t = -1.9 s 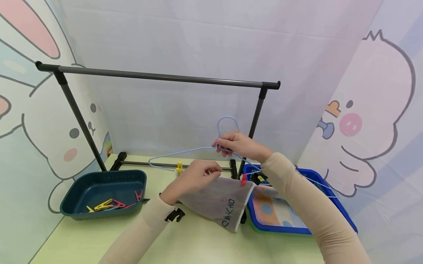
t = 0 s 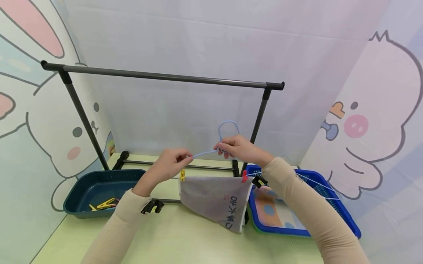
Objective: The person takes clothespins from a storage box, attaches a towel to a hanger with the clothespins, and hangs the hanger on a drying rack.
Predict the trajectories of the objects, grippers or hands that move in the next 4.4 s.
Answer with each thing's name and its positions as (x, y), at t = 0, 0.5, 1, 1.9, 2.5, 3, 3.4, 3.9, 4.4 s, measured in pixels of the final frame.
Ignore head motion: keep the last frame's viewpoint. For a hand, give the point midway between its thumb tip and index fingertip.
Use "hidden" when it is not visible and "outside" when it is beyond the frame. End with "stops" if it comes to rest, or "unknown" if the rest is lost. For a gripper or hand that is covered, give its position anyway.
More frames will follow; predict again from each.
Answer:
light blue wire hanger: (213, 153) (212, 149) (207, 143) (191, 126) (182, 118) (173, 110) (166, 106) (157, 101) (147, 96)
gray towel with lettering: (216, 199) (213, 194) (209, 191) (192, 179) (185, 169) (178, 165) (170, 158) (165, 157) (158, 153)
yellow clothespin: (182, 175) (180, 172) (174, 170) (157, 158) (151, 153) (144, 147) (137, 144) (131, 140) (123, 136)
red clothespin: (245, 176) (241, 169) (237, 167) hidden hidden hidden hidden hidden hidden
left hand: (191, 162) (187, 159) (182, 153) (162, 138) (153, 131) (144, 124) (138, 121) (129, 115) (119, 111)
right hand: (216, 150) (219, 150) (215, 146) (197, 126) (190, 115) (181, 107) (175, 101) (169, 96) (159, 92)

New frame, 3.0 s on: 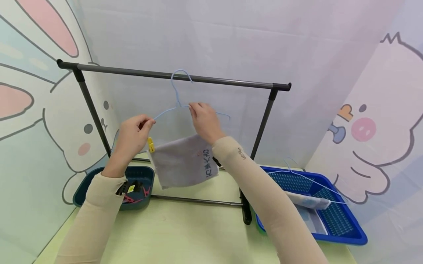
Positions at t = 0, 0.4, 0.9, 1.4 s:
light blue wire hanger: (180, 109) (173, 105) (165, 100) (155, 95)
gray towel with lettering: (184, 163) (176, 156) (171, 155) (164, 151)
yellow clothespin: (151, 144) (145, 141) (138, 137) (131, 133)
left hand: (151, 122) (146, 119) (138, 113) (128, 109)
right hand: (188, 106) (182, 101) (177, 96) (167, 91)

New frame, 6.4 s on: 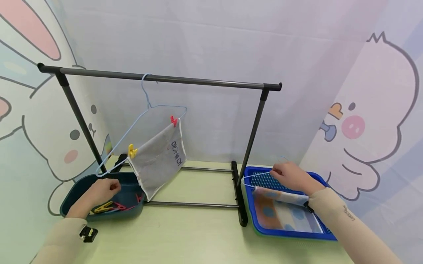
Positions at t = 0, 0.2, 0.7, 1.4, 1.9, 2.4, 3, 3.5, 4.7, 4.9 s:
light blue wire hanger: (281, 172) (281, 172) (281, 172) (287, 169) (284, 168) (284, 167) (283, 166) (286, 163) (291, 160) (292, 160)
red clothespin: (120, 206) (120, 206) (120, 206) (120, 206) (120, 206) (120, 206) (122, 206) (122, 202) (123, 198) (123, 198)
left hand: (116, 194) (115, 197) (115, 200) stops
right hand: (273, 177) (279, 178) (291, 177) (294, 172) (291, 174) (290, 174) (291, 174) (293, 172) (294, 166) (295, 166)

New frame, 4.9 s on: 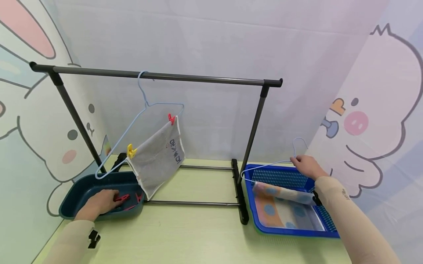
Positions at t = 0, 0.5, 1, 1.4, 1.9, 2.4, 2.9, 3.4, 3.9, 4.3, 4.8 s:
light blue wire hanger: (292, 162) (295, 160) (295, 159) (297, 157) (299, 155) (302, 154) (302, 154) stops
red clothespin: (122, 198) (122, 198) (119, 193) (118, 190) (117, 190) (120, 196) (127, 202) (146, 203) (171, 200) (194, 195) (208, 190)
left hand: (115, 205) (113, 203) (111, 199) (112, 195) (113, 192) (115, 199) (124, 200) (145, 205) (173, 201) (194, 199) (210, 194)
right hand: (296, 164) (297, 161) (297, 157) (298, 156) (302, 154) (305, 153) stops

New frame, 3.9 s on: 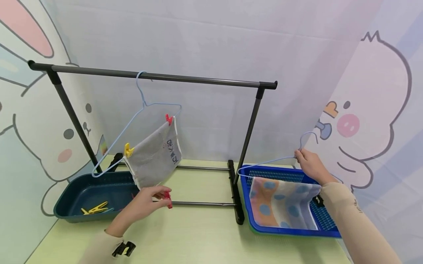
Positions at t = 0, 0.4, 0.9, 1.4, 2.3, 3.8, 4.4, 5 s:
red clothespin: (167, 199) (190, 194) (204, 189) (213, 184) (233, 176) (245, 174) (250, 176) (255, 179)
left hand: (170, 200) (191, 198) (206, 193) (216, 188) (237, 181) (249, 180) (254, 182) (259, 181)

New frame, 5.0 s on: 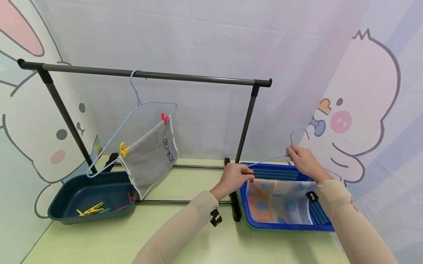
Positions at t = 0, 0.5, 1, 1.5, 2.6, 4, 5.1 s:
light blue wire hanger: (290, 155) (291, 156) (289, 155) (288, 155) (289, 154) (290, 155) (295, 147)
left hand: (255, 178) (258, 179) (261, 180) (262, 180) (259, 180) (259, 179) (208, 175)
right hand: (291, 153) (291, 153) (290, 153) (289, 153) (289, 151) (290, 152) (296, 144)

